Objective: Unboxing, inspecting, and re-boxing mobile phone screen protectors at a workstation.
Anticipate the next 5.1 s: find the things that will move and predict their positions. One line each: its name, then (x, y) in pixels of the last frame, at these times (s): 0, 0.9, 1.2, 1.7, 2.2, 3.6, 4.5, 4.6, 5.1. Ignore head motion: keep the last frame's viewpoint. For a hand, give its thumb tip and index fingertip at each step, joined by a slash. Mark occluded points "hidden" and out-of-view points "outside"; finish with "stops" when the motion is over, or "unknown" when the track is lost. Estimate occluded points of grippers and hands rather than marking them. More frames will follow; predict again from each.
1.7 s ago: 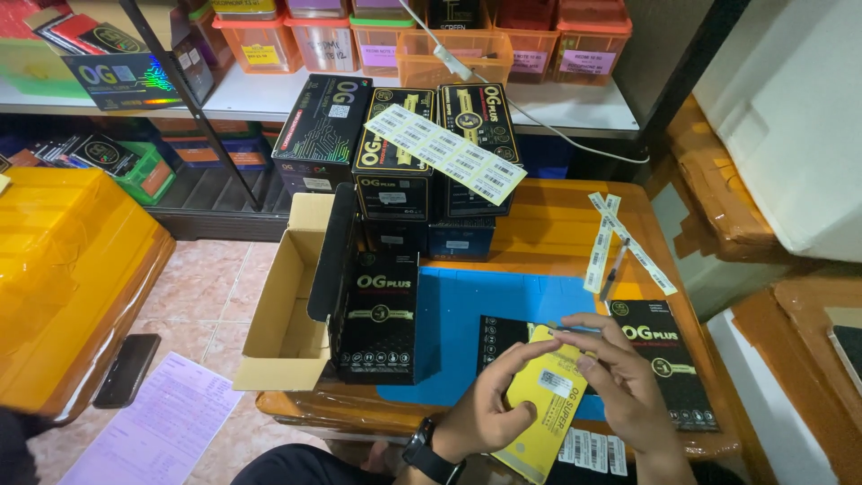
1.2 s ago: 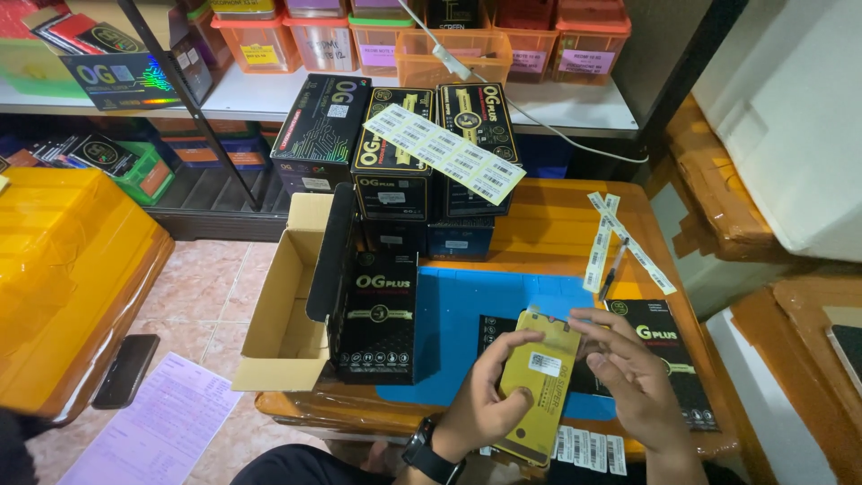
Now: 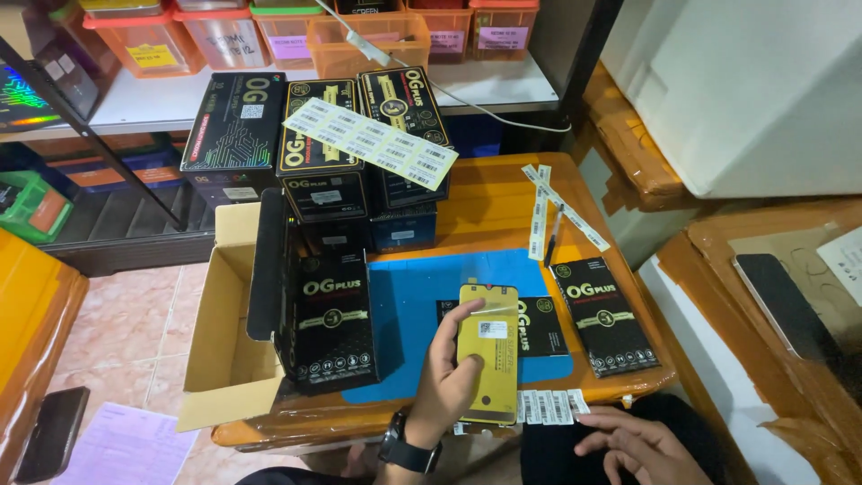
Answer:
gold and black screen protector: (488, 353) (489, 354) (490, 348) (490, 349) (491, 348) (488, 348) (476, 320) (474, 319) (471, 310)
small white barcode sticker: (576, 400) (558, 378) (510, 347) (498, 348) (498, 349) (494, 345) (478, 308) stops
left hand: (479, 357)/(484, 309) (478, 357)/(485, 307) (476, 356)/(486, 305) (480, 359)/(489, 307) (480, 359)/(491, 307) (476, 355)/(481, 306) (457, 346)/(455, 289) (460, 343)/(452, 287) (478, 358)/(444, 292)
right hand: (610, 429)/(582, 416) (578, 377)/(598, 388) (509, 350)/(542, 362) (498, 352)/(521, 364) (497, 354)/(523, 364) (501, 351)/(531, 288) (533, 332)/(516, 305) (518, 346)/(504, 310) (491, 372)/(495, 304)

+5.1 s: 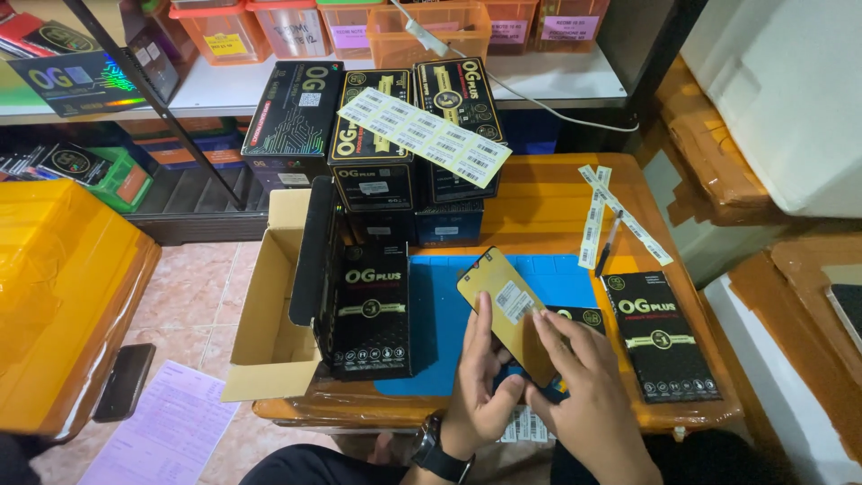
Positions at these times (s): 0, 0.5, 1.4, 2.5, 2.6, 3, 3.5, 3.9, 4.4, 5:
gold and black screen protector: (512, 315) (515, 306) (617, 320) (714, 314) (722, 315) (700, 312) (708, 316) (710, 318) (695, 312) (690, 315)
black OG Plus sleeve: (558, 327) (558, 327) (558, 327) (548, 347) (549, 347) (544, 348) (542, 362) (539, 361) (556, 361) (559, 363)
left hand: (516, 369)/(485, 295) (521, 372)/(483, 295) (545, 407)/(576, 360) (550, 389)/(517, 314) (550, 389)/(517, 318) (547, 387)/(526, 307) (534, 387)/(532, 335) (533, 382)/(535, 328) (553, 407)/(540, 316) (556, 412)/(543, 319)
right hand: (527, 382)/(538, 312) (541, 366)/(548, 309) (579, 351)/(585, 304) (681, 340)/(717, 273) (689, 338)/(725, 272) (671, 346)/(705, 276) (681, 349)/(705, 279) (685, 350)/(708, 279) (649, 341)/(693, 273) (654, 334)/(683, 277)

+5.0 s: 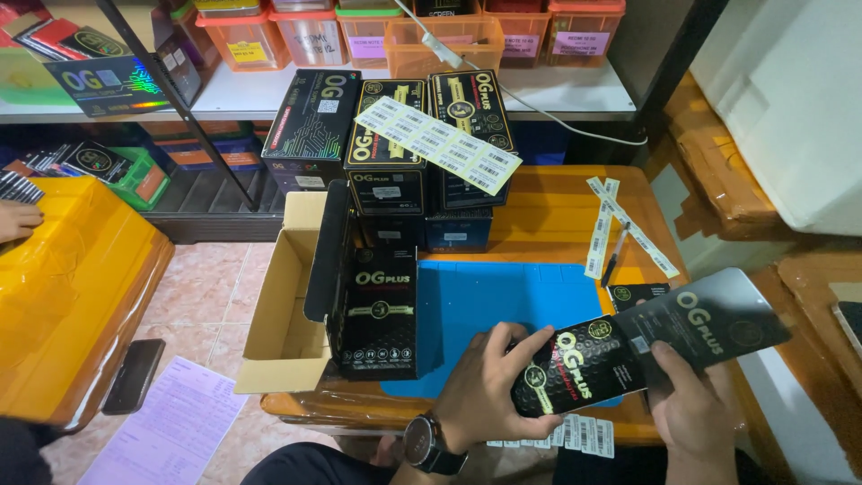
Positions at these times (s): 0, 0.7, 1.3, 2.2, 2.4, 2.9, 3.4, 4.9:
black OG Plus sleeve: (563, 369) (559, 363) (547, 362) (651, 315) (677, 328) (669, 347) stops
black OG Plus sleeve: (380, 309) (380, 309) (380, 309) (380, 309) (380, 309) (380, 309) (380, 309) (445, 291)
left hand: (559, 419)/(548, 326) (559, 412)/(539, 321) (509, 345)/(513, 305) (536, 363)/(547, 368) (536, 364)/(548, 368) (538, 366)/(549, 369) (539, 367)/(550, 368) (500, 411)/(503, 416)
right hand: (658, 345)/(688, 290) (636, 340)/(615, 303) (530, 398)/(536, 362) (688, 340)/(692, 309) (705, 349)/(718, 322) (687, 373)/(710, 359) (676, 355)/(708, 330) (466, 309)/(452, 311)

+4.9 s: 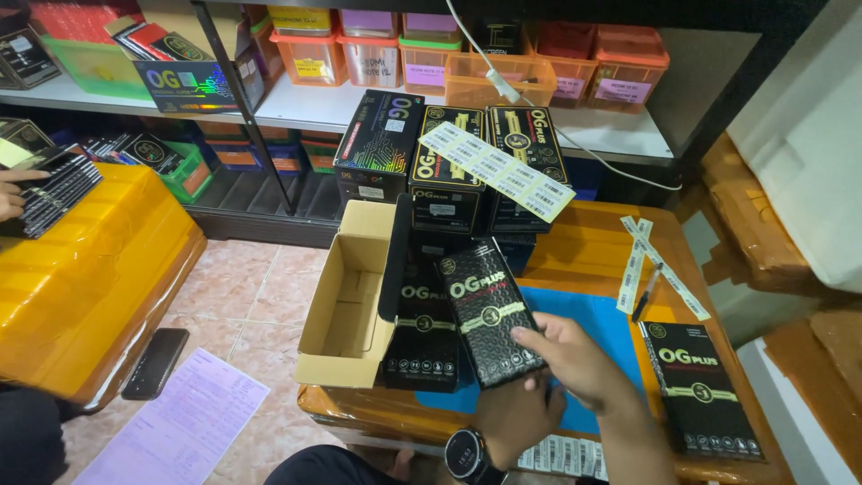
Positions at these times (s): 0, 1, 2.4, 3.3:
black OG Plus sleeve: (488, 313) (637, 358) (627, 400) (580, 345)
left hand: (525, 438)/(526, 444) (606, 429)/(567, 324) (584, 415)/(600, 353) (579, 389)/(548, 320)
right hand: (510, 331)/(494, 332) (579, 397)/(595, 369) (674, 430)/(668, 400) (834, 390)/outside

